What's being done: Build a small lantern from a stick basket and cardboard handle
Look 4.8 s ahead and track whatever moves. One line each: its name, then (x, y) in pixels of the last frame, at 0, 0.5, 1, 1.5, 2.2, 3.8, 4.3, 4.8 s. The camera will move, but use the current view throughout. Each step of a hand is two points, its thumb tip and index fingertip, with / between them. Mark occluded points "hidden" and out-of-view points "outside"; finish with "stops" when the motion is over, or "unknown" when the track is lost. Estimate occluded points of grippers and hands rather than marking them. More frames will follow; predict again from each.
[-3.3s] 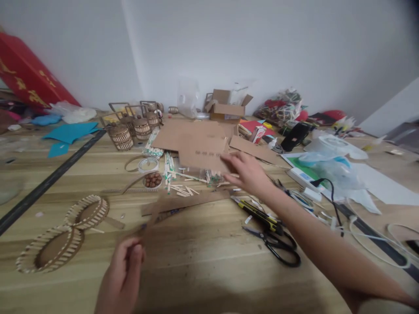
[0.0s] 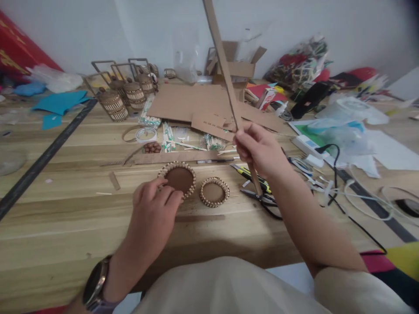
round stick basket: (214, 192) (214, 192) (215, 193) (205, 178) (203, 175) (200, 170) stops
round stick basket: (177, 181) (178, 169) (168, 175) stops
long cardboard strip: (230, 87) (261, 141) (257, 135) (262, 113) (235, 103) (223, 84) (196, 85) (199, 85)
left hand: (179, 196)/(182, 199) (178, 182)/(179, 184) (213, 180)/(213, 181) (203, 164)/(203, 169) (199, 187)/(203, 184) (202, 182)/(197, 185) (198, 180)/(195, 185) (199, 180)/(195, 184)
right hand: (233, 131)/(239, 135) (257, 169)/(256, 170) (256, 171)/(253, 172) (256, 162)/(252, 162) (222, 156)/(218, 154) (219, 146)/(211, 143) unknown

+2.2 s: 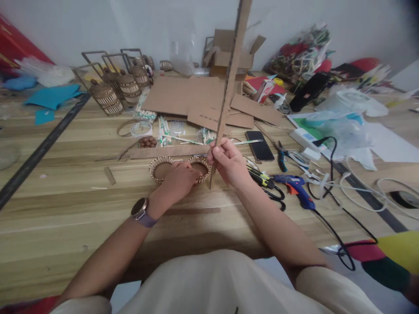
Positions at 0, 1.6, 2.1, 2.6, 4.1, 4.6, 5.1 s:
long cardboard strip: (228, 92) (218, 75) (189, 76) (193, 76) (169, 78) (173, 71) (173, 72)
blue hot glue gun: (296, 188) (296, 188) (296, 188) hidden (313, 173) (294, 162) (256, 166)
left hand: (195, 180)/(199, 178) (197, 176)/(193, 179) (194, 174)/(191, 179) stops
right hand: (214, 148)/(212, 147) (212, 139)/(205, 136) unknown

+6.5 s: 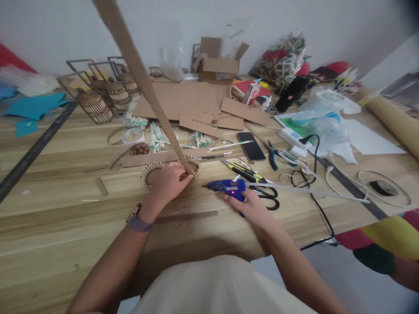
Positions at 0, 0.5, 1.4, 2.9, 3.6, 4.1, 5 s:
long cardboard strip: (152, 98) (164, 112) (181, 135) stops
left hand: (189, 175)/(188, 178) (162, 169)/(158, 180) (183, 179)/(189, 178) (175, 173)/(186, 169) (184, 168)/(189, 161) (189, 184)/(191, 174) (179, 176)/(183, 177)
right hand: (223, 196)/(224, 200) (218, 195)/(221, 199) (212, 191)/(213, 193) (213, 193)/(211, 195) (218, 198)/(227, 205) (221, 196)/(225, 201) (221, 199)/(227, 205)

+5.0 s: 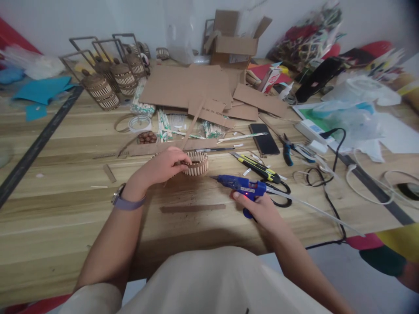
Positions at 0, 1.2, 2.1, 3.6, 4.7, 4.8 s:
round stick basket: (196, 163) (194, 173) (209, 178) (206, 176) stops
blue hot glue gun: (244, 188) (244, 190) (245, 178) (243, 176) stops
left hand: (187, 167)/(191, 168) (203, 163)/(198, 162) (212, 162)/(216, 161) (207, 182)/(207, 157) (201, 180)/(204, 179) (200, 180)/(203, 180)
right hand: (231, 193)/(236, 199) (232, 196)/(233, 201) (241, 180)/(234, 185) (240, 177)/(231, 178) (239, 176)/(233, 176) (241, 177)/(234, 175)

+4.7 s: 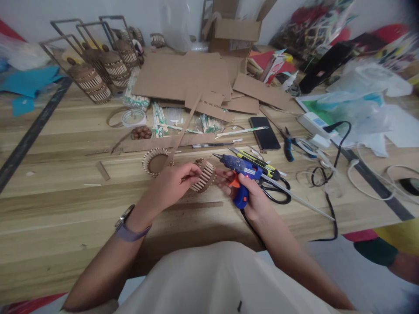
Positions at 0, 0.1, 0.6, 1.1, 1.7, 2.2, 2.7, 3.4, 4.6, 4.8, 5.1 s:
blue hot glue gun: (242, 171) (242, 171) (247, 174) (246, 178) (243, 182) (240, 181) (241, 181) stops
left hand: (197, 178)/(200, 177) (197, 178)/(199, 178) (196, 176)/(195, 179) (198, 175)/(198, 175) (198, 176)/(194, 172) (199, 176)/(199, 165) (198, 176)/(200, 167) (198, 175)/(199, 170) stops
right hand: (237, 173)/(231, 173) (239, 174)/(232, 172) (238, 177)/(232, 177) (235, 183)/(232, 186) (227, 189)/(229, 194) (225, 188)/(229, 195) (226, 187)/(229, 195) (227, 188)/(233, 197) (228, 191)/(237, 200) stops

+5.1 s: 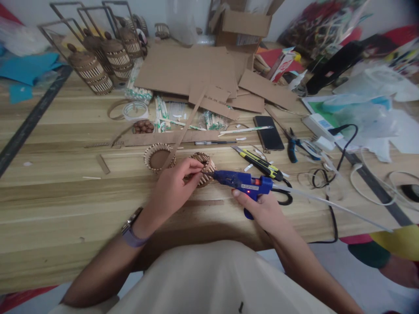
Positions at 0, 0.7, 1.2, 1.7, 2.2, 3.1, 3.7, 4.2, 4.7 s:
round stick basket: (203, 169) (204, 170) (203, 170) (198, 160) (198, 160) (198, 160) (196, 160) stops
right hand: (230, 190)/(239, 199) (233, 193)/(237, 200) (232, 194)/(238, 200) (237, 190)/(242, 198) (238, 190)/(240, 194) (236, 191)/(238, 197) (234, 192)/(237, 199) stops

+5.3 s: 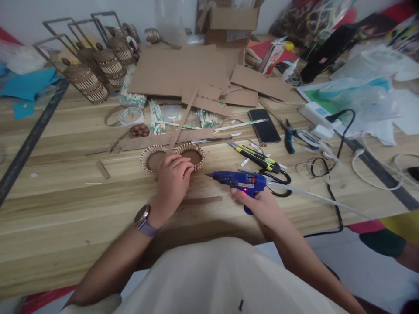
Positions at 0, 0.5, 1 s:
left hand: (190, 165)/(194, 170) (181, 168)/(194, 160) (187, 169)/(190, 171)

